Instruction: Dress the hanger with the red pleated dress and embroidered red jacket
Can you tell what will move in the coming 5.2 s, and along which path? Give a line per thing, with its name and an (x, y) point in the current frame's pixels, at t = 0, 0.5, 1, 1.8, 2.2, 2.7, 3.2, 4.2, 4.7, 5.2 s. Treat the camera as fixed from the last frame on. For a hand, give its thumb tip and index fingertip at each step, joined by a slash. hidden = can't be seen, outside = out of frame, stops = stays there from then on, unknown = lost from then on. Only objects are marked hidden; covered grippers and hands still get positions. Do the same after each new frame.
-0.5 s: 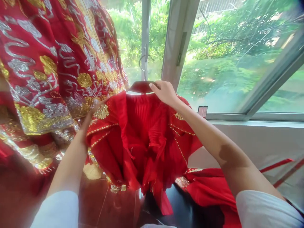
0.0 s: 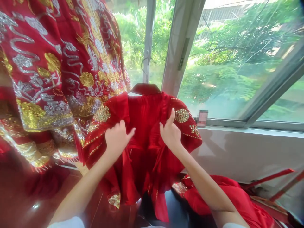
red pleated dress: (143, 142) (149, 145) (148, 145) (146, 140) (146, 138) (146, 137) (148, 137) (147, 136) (146, 138) (145, 138)
left hand: (130, 128)/(122, 128) (146, 110)/(142, 116) (144, 120)/(144, 120) (134, 154)/(133, 152) (139, 156)/(139, 155) (137, 167)/(137, 171) (143, 170)/(145, 174) (139, 162)/(140, 163) (139, 161)/(141, 163) (141, 158)/(143, 158)
right hand: (162, 125)/(172, 113) (150, 107)/(146, 96) (149, 108)/(146, 103) (150, 159)/(150, 156) (143, 160)/(140, 160) (139, 166)/(138, 167) (145, 169)/(144, 173) (140, 159)/(139, 164) (138, 151)/(140, 158) (139, 144)/(137, 148)

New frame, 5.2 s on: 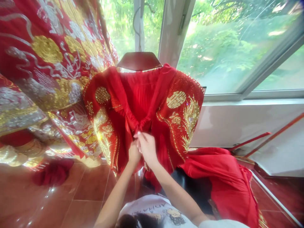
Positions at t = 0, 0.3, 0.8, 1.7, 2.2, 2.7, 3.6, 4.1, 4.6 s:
left hand: (140, 143)/(142, 144) (135, 133)/(135, 134) (141, 126)/(142, 129) (144, 144)/(144, 140) (141, 149)/(146, 146) (145, 135)/(145, 137) (142, 139)/(144, 135) (137, 137)/(137, 140) (128, 127)/(128, 132)
right hand: (137, 132)/(135, 137) (142, 130)/(142, 130) (146, 136)/(146, 139) (147, 136)/(147, 139) (145, 138)/(145, 143) (144, 141)/(143, 145) (145, 136)/(147, 141) (151, 134)/(152, 138) (150, 135)/(146, 136)

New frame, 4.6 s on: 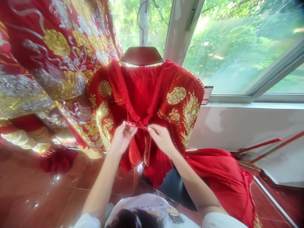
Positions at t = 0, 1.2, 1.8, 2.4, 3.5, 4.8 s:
left hand: (127, 120)/(128, 126) (78, 133)/(81, 132) (140, 112)/(139, 117) (141, 116)/(141, 120) (141, 108)/(140, 112) (133, 107)/(129, 111)
right hand: (148, 129)/(145, 130) (158, 118)/(154, 118) (145, 111)/(150, 121) (145, 116)/(147, 125) (144, 108)/(137, 106) (152, 109)/(153, 111)

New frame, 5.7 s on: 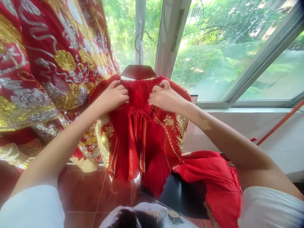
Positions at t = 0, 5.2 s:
red pleated dress: (142, 130) (148, 135)
right hand: (150, 101)/(147, 105) (100, 84)/(107, 88)

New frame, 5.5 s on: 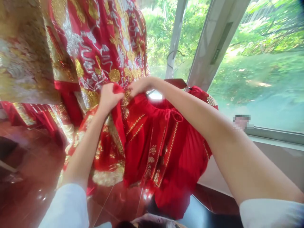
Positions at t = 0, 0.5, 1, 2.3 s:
gold-embroidered red jacket: (100, 142) (113, 136) (137, 130) (141, 139)
left hand: (121, 95)/(119, 93) (120, 92)/(120, 89) (151, 118)/(150, 108) (158, 97)/(155, 96)
right hand: (130, 101)/(131, 98) (125, 93)/(126, 93) (157, 82)/(161, 84) (180, 71)/(180, 74)

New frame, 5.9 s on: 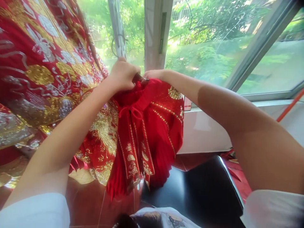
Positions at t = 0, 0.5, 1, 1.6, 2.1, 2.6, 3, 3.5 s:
gold-embroidered red jacket: (101, 133) (103, 133) (109, 130) (114, 124) (111, 111) (139, 119) (137, 127) (134, 130)
dark wooden hanger: (138, 77) (133, 79) (125, 78) (116, 76) (125, 75) stops
left hand: (136, 84)/(137, 78) (142, 79)/(140, 79) unknown

